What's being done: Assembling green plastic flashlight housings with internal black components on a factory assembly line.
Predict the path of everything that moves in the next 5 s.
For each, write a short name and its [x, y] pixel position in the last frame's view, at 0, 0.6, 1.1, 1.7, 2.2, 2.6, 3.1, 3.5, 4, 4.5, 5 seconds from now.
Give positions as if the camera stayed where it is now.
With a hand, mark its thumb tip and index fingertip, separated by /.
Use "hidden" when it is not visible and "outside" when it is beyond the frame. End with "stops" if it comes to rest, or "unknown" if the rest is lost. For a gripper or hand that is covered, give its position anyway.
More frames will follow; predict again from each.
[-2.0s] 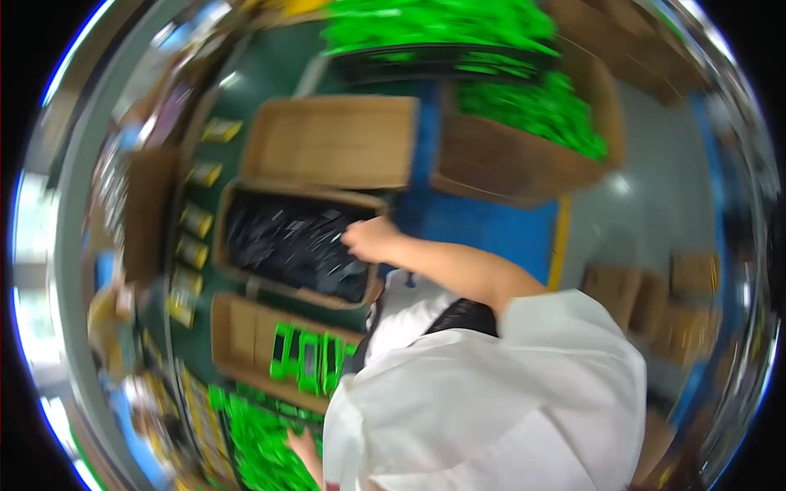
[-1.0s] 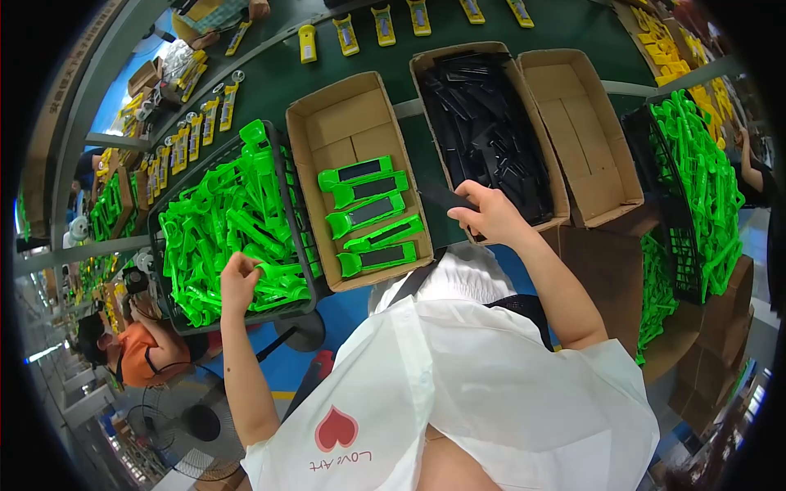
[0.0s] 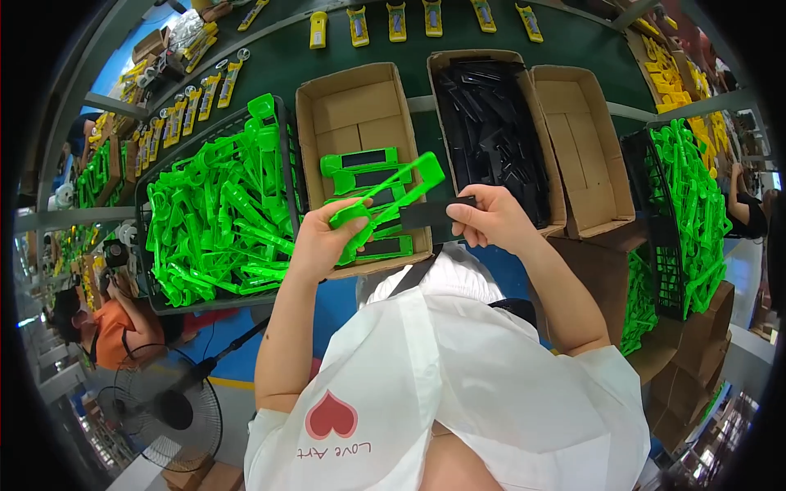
green flashlight housing: [387, 196] [396, 219] [406, 223] [370, 235] [381, 216] [381, 216] [381, 216] [381, 216] hidden hidden hidden
flat black panel: [436, 212] [409, 217] [406, 224] [375, 234] [387, 215] [387, 215] [387, 215] [387, 215] hidden hidden hidden
green flashlight housing: hidden hidden hidden hidden hidden [258, 234] [212, 223] [214, 174] [359, 152] [358, 168] [383, 218]
flat black panel: hidden hidden hidden hidden [520, 196] [481, 181] [438, 192] [436, 179] [395, 174] [416, 203] [398, 213]
left hand: [364, 216]/[368, 207] [372, 226]/[376, 220] [383, 234]/[370, 229] [352, 258]/[345, 199] [264, 220]/[266, 209] [233, 237]/[234, 230] [201, 235]/[194, 225] [216, 210]/[219, 210] [342, 183]/[358, 170] [339, 205]/[349, 191] [357, 222]/[363, 218]
right hand: [450, 210]/[453, 216] [418, 214]/[430, 217] [420, 221]/[445, 217] [496, 201]/[512, 202] [512, 187]/[515, 183] [497, 169]/[491, 166] [455, 176]/[451, 157] [453, 166]/[452, 145] [412, 195]/[404, 165] [437, 201]/[438, 211] [415, 211]/[425, 221]

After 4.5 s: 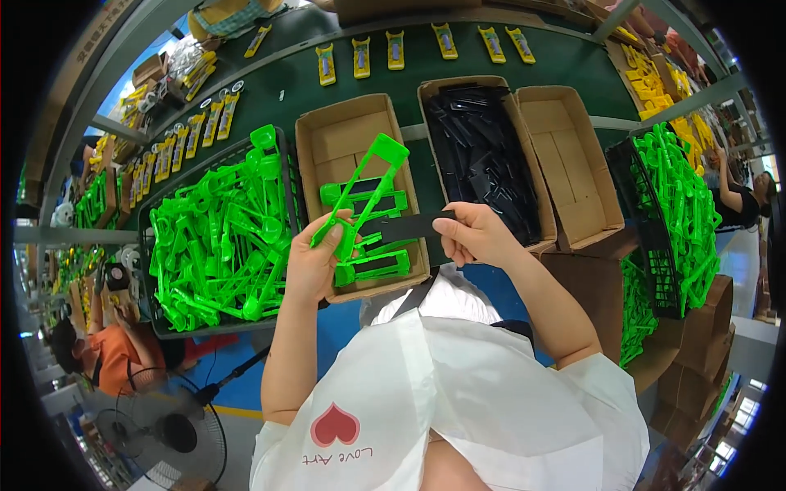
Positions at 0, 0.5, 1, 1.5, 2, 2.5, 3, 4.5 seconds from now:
green flashlight housing: [360, 194] [377, 243] [394, 247] [388, 258] [373, 264] stops
flat black panel: [415, 226] [392, 238] [397, 246] [391, 259] [380, 264] stops
green flashlight housing: hidden hidden hidden hidden hidden [259, 200] [335, 191] [404, 246]
flat black panel: hidden hidden hidden hidden hidden [489, 194] [461, 192] [411, 242]
left hand: [343, 230]/[352, 216] [360, 245]/[365, 242] [376, 255]/[373, 247] [374, 266]/[366, 234] [375, 247]/[357, 218] [266, 230]/[269, 215] [319, 226]/[334, 216] [379, 253]/[380, 244]
right hand: [435, 224]/[436, 233] [414, 234]/[423, 243] [417, 240]/[440, 236] [423, 254]/[429, 237] [509, 204]/[514, 191] [487, 206]/[498, 189] [454, 198]/[448, 196] [425, 237]/[448, 236]

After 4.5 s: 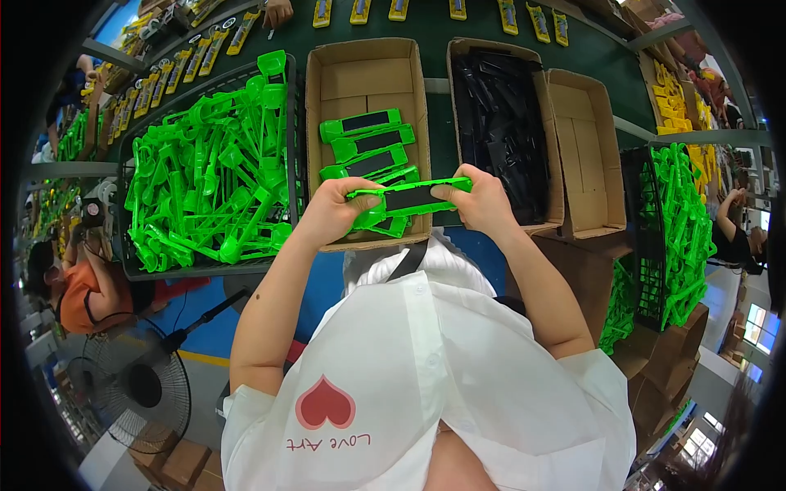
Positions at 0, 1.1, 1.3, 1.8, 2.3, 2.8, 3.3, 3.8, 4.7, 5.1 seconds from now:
green flashlight housing: [405, 200] [362, 100] [362, 100] [351, 117] [379, 150] [374, 146] stops
flat black panel: [414, 198] [361, 96] [361, 96] [360, 118] [386, 153] [382, 146] stops
left hand: [379, 204]/[382, 194] [357, 235]/[365, 202] [372, 188]/[354, 160] [338, 106]/[340, 92] [384, 214]/[364, 157] [386, 225]/[397, 194] [240, 222]/[227, 218] [198, 175]/[164, 190] [268, 199]/[257, 183] [245, 200]/[252, 178]
right hand: [431, 194]/[454, 198] [467, 188]/[470, 187] [475, 208]/[479, 208] [473, 207]/[476, 207] [514, 192]/[521, 175] [509, 169]/[516, 164] [516, 176]/[518, 161] [519, 196]/[521, 185] [523, 195]/[524, 187] [529, 194]/[535, 191]

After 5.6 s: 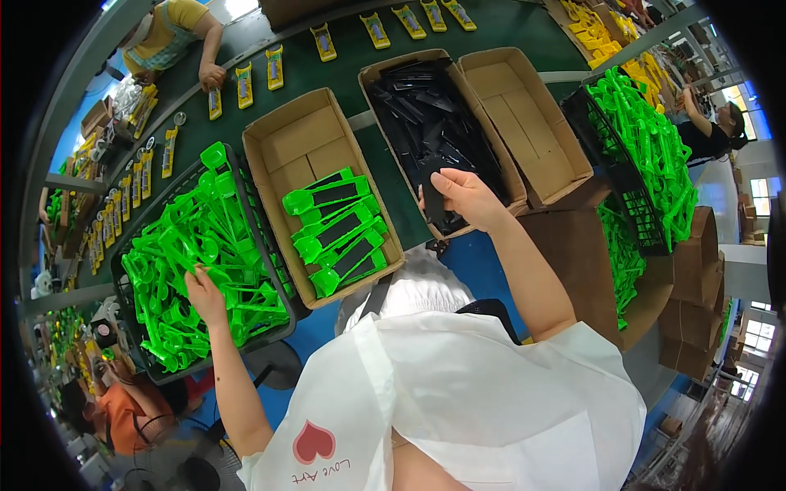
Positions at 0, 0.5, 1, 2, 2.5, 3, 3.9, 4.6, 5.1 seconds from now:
green flashlight housing: [187, 255] [312, 216] [342, 249] [360, 249] [335, 202] [334, 209] hidden hidden hidden
flat black panel: [432, 196] [368, 243] [358, 243] [365, 246] [344, 198] [341, 206] hidden hidden hidden
green flashlight housing: hidden hidden hidden hidden hidden hidden hidden [292, 205] [309, 208]
left hand: [196, 268]/[198, 268] [304, 254]/[304, 234] [325, 259]/[330, 250] [342, 264]/[335, 257] [345, 211]/[332, 208] [341, 217]/[331, 193] [237, 239]/[226, 222] [266, 248]/[251, 215] [294, 242]/[305, 234]
right hand: [433, 175]/[425, 187] [393, 205]/[394, 210] [373, 235]/[384, 237] [380, 234]/[396, 223] [377, 229]/[385, 210] [472, 181]/[482, 176] [400, 193]/[406, 188] [300, 242]/[299, 232] [384, 225]/[387, 219]

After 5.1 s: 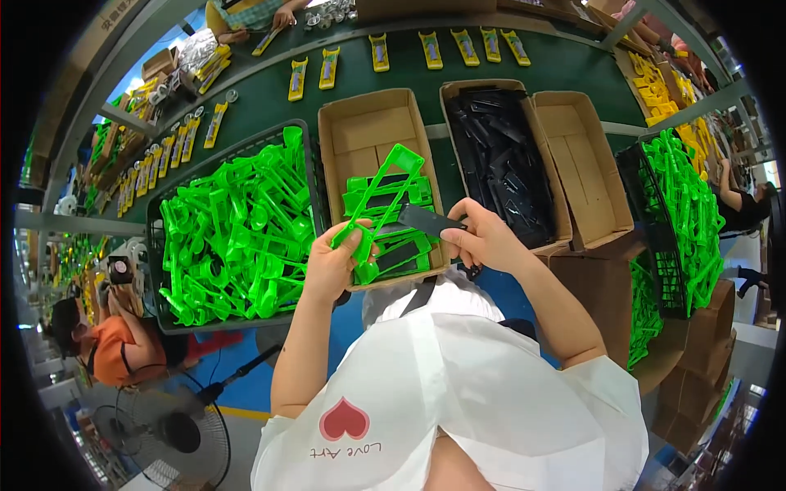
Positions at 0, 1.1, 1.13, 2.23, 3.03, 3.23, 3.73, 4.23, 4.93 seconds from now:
green flashlight housing: [378, 200] [408, 245] [410, 244] [374, 182] hidden hidden hidden hidden hidden
flat black panel: [431, 222] [417, 243] [418, 242] [382, 183] hidden hidden hidden hidden hidden
green flashlight housing: hidden hidden hidden hidden [279, 210] [269, 211] [392, 195] [407, 245] [406, 251]
flat black panel: hidden hidden hidden hidden [501, 204] [472, 208] [446, 240] [425, 239] [408, 249]
left hand: [357, 229]/[367, 224] [383, 255]/[388, 247] [384, 254]/[389, 247] [380, 184]/[370, 163] [303, 241]/[293, 223] [265, 230]/[257, 220] [366, 226]/[366, 217] [387, 246]/[391, 242] [381, 256]/[379, 247]
right hand: [446, 233]/[450, 229] [441, 224]/[468, 217] [440, 228]/[465, 222] [507, 225]/[509, 222] [499, 200]/[489, 198] [475, 206]/[470, 207] [457, 223]/[455, 228] [442, 236]/[447, 242] [428, 241]/[444, 238]

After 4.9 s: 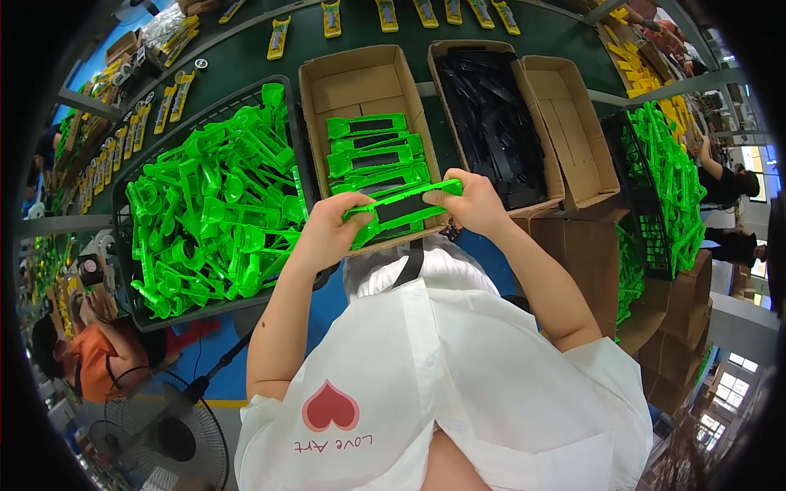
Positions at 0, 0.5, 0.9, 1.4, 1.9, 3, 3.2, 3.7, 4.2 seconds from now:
green flashlight housing: [403, 209] [400, 169] [342, 116] [358, 104] stops
flat black panel: [405, 206] [412, 166] [348, 115] [363, 103] stops
flat black panel: hidden hidden [487, 167] [419, 181] [379, 198] [441, 196] [449, 191] [398, 195] [399, 197]
green flashlight housing: hidden hidden hidden hidden hidden [240, 129] [247, 142] [360, 200] [375, 202]
left hand: [376, 217]/[371, 206] [402, 169]/[385, 168] [346, 139]/[329, 123] [400, 185]/[392, 162] [339, 196]/[349, 180] [251, 130]/[225, 123] [220, 130]/[218, 146] [327, 212]/[329, 202] [358, 211]/[362, 205]
right hand: [424, 197]/[439, 195] [437, 202]/[436, 193] [485, 177]/[497, 173] [435, 186]/[437, 188] [394, 204]/[402, 206] [450, 194]/[459, 202] [457, 190]/[463, 198] [421, 186]/[429, 195] [413, 191]/[428, 200]

